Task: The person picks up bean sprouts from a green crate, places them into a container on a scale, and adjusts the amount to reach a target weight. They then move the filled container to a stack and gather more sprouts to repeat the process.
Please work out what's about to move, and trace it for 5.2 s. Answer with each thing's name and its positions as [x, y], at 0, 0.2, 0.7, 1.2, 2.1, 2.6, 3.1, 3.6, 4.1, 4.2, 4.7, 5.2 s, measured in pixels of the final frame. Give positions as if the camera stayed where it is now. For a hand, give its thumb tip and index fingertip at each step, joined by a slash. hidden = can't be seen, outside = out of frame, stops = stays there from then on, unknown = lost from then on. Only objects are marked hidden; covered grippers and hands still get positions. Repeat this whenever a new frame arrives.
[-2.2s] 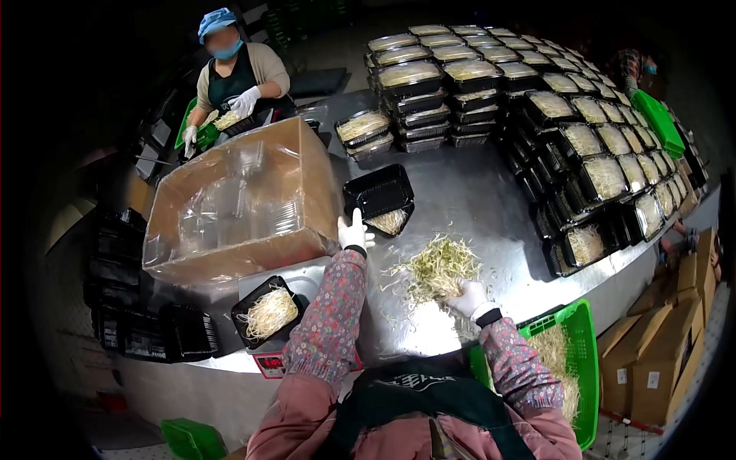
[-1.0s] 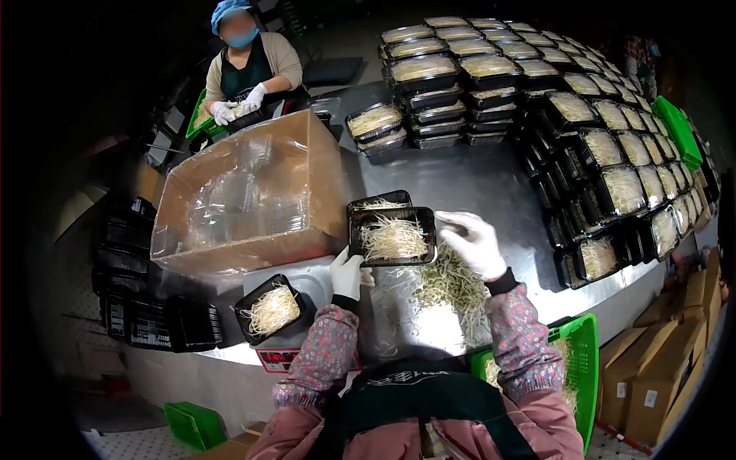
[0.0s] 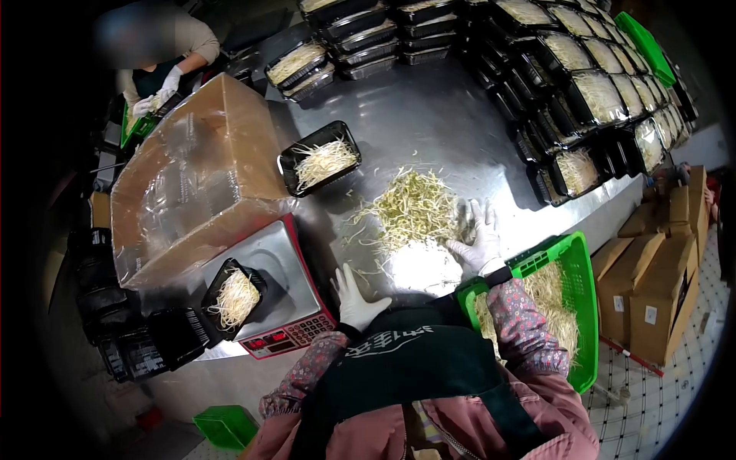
left hand: [387, 302]/[343, 265] [401, 305]/[361, 260] [411, 231]/[413, 209] [404, 240]/[410, 217] [399, 256]/[393, 223] [412, 251]/[397, 214] [412, 253]/[391, 208] [406, 221]/[407, 181] [391, 282]/[377, 232] [399, 255]/[392, 204] [383, 260]/[376, 233] [396, 265]/[398, 255]
right hand: [448, 245]/[475, 201] [453, 279]/[478, 220] [438, 227]/[436, 212] [415, 242]/[412, 210] [431, 256]/[428, 217] [413, 239]/[419, 206] [420, 249]/[415, 201] [429, 226]/[414, 193] [430, 275]/[431, 218] [425, 260]/[427, 197] [428, 250]/[430, 218] [421, 241]/[419, 218]

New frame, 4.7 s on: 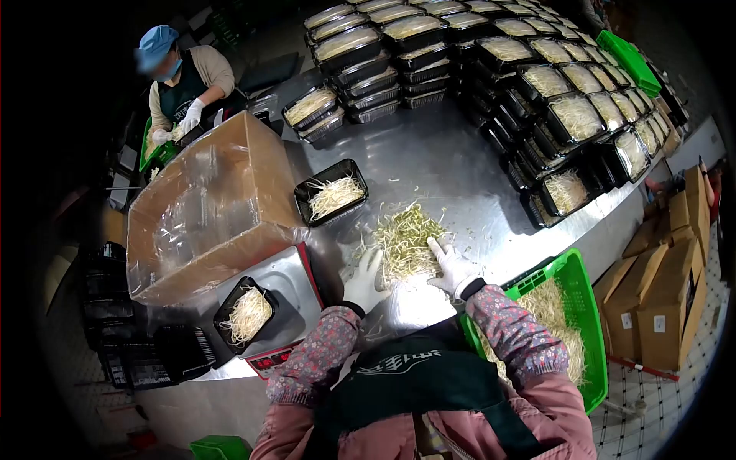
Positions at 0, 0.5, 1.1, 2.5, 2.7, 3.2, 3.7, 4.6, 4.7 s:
handful of white bean sprouts: hidden hidden hidden [401, 278] [401, 274] [396, 195] [332, 192] stops
left hand: [388, 283]/[381, 258] [400, 287]/[401, 278] [387, 279]/[390, 273] [385, 301]/[382, 284] [386, 305]/[381, 287] [381, 325]/[372, 306] [373, 322]/[364, 306] [410, 300]/[372, 261] [408, 285]/[373, 247]
right hand: [430, 274]/[431, 244] [422, 264]/[420, 244] [439, 264]/[439, 258] [410, 299]/[425, 250] [409, 283]/[415, 268] [389, 210]/[388, 201] [337, 184]/[334, 176] [398, 197]/[405, 177] [388, 214]/[390, 197]

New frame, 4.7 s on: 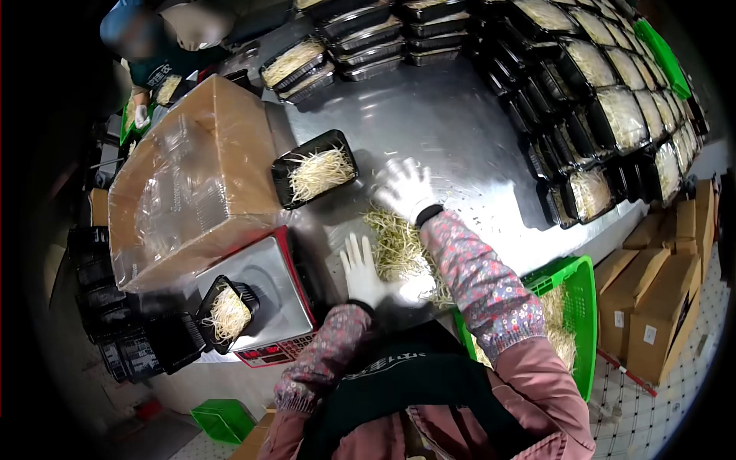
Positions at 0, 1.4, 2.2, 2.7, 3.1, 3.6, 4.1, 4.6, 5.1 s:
pile of greenish sprout scraps: [401, 245] [428, 346] [430, 284] [436, 243] [430, 245] [431, 256] [434, 241] [421, 241] [423, 246]
left hand: [402, 281]/[363, 237] [438, 322]/[462, 281] [400, 310]/[406, 261] [415, 278]/[438, 248] [376, 282]/[376, 252] [399, 297]/[406, 281] [400, 274]/[415, 254] [376, 273]/[380, 254] [371, 306]/[369, 286]
right hand: [382, 198]/[385, 176] [470, 322]/[479, 288] [440, 300]/[475, 266] [444, 273]/[443, 246] [466, 266]/[472, 256] [436, 277]/[440, 259] [428, 286]/[436, 265] [448, 257]/[452, 240] [400, 282]/[396, 256]

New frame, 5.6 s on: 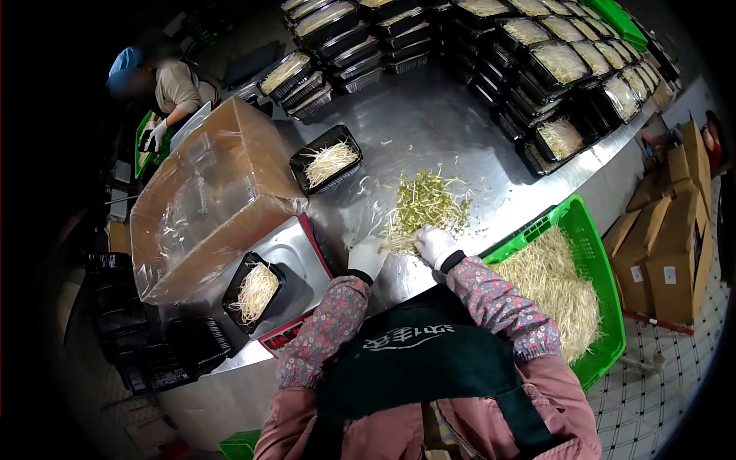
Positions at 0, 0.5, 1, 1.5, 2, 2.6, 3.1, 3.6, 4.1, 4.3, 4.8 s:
pile of greenish sprout scraps: [428, 205] [428, 205] [428, 205] [428, 205] [428, 205] [428, 205] [428, 205] [420, 211] [540, 206] [641, 226] hidden
handful of white bean sprouts: [400, 239] [388, 244] [396, 235] [377, 243] [370, 222] [316, 161] [330, 164] [330, 164] hidden hidden hidden
left hand: [385, 251]/[385, 243] [385, 266]/[370, 231] [379, 253]/[381, 250] [387, 276]/[385, 264] [383, 287]/[383, 278] [376, 284]/[372, 272] [386, 266]/[339, 252] [433, 254]/[402, 209] [546, 200]/[544, 180] [644, 221]/[656, 203] [615, 270]/[628, 236]
right hand: [416, 243]/[417, 239] [404, 251]/[397, 219] [402, 223]/[402, 219] [388, 249]/[375, 216] [378, 223]/[378, 217] [326, 156]/[315, 141] [366, 216]/[355, 194] [415, 192]/[421, 176] [545, 193]/[541, 197] [653, 218]/[649, 217] [626, 274]/[621, 275]

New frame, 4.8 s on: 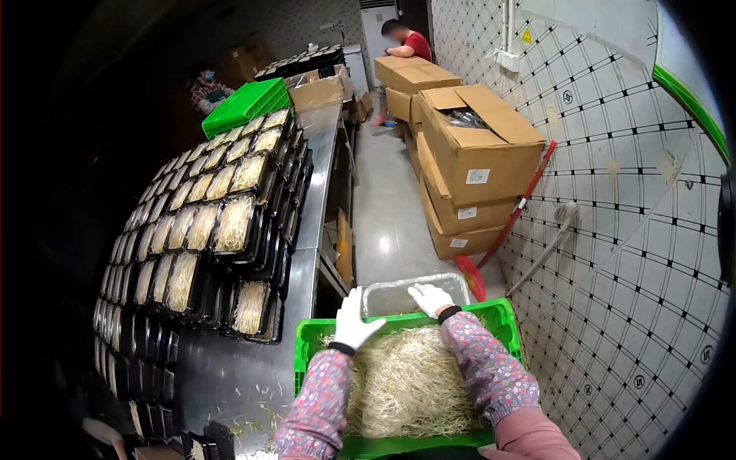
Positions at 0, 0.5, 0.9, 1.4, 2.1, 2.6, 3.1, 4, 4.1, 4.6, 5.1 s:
small clump of green sprout scraps: [258, 423] [258, 423] [258, 423] [258, 423] [258, 423] [321, 399] [314, 403] hidden hidden hidden hidden
green crate of bean sprouts: [412, 379] [400, 383] [410, 380] [411, 382] [406, 385] [402, 382] [391, 386] [401, 387] stops
left hand: [383, 321]/[358, 287] [249, 444]/[237, 452] [225, 424]/[205, 425] [240, 419]/[222, 406] outside/[248, 451] [298, 407]/[279, 381] [299, 398]/[293, 400] [262, 359]/[251, 348] [256, 395]/[249, 387] [261, 427]/[273, 419] [261, 432]/[271, 423]
right hand: [410, 290]/[416, 288] [399, 302]/[414, 306] [407, 296]/[426, 297] [407, 297]/[425, 300] [405, 298]/[424, 300] [407, 303]/[424, 303] [402, 303]/[415, 311] [400, 305]/[411, 313] [397, 307]/[409, 311] [402, 391]/[408, 355] [415, 377]/[416, 347]

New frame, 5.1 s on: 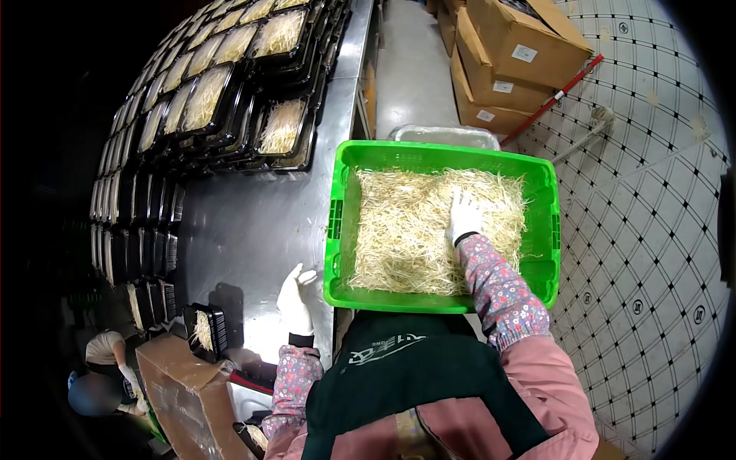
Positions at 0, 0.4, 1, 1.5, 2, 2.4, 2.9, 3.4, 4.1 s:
large bunch of pale bean sprouts: [458, 198] [451, 195] [418, 241] [406, 245] [414, 224] [407, 241] [419, 242] [401, 236] [418, 238]
left hand: [289, 278]/[300, 265] [306, 273]/[312, 259] [383, 292]/[386, 235] [386, 257]/[385, 239] [371, 265]/[376, 256] [402, 258]/[402, 216] [403, 257]/[398, 243] [403, 277]/[412, 245] [411, 256]/[397, 236]
right hand: [454, 222]/[462, 188] [459, 220]/[460, 187] [436, 260]/[435, 210] [426, 254]/[423, 232] [449, 203]/[446, 197] [419, 255]/[411, 215] [442, 245]/[439, 238] [418, 241]/[410, 221] [441, 237]/[441, 234]

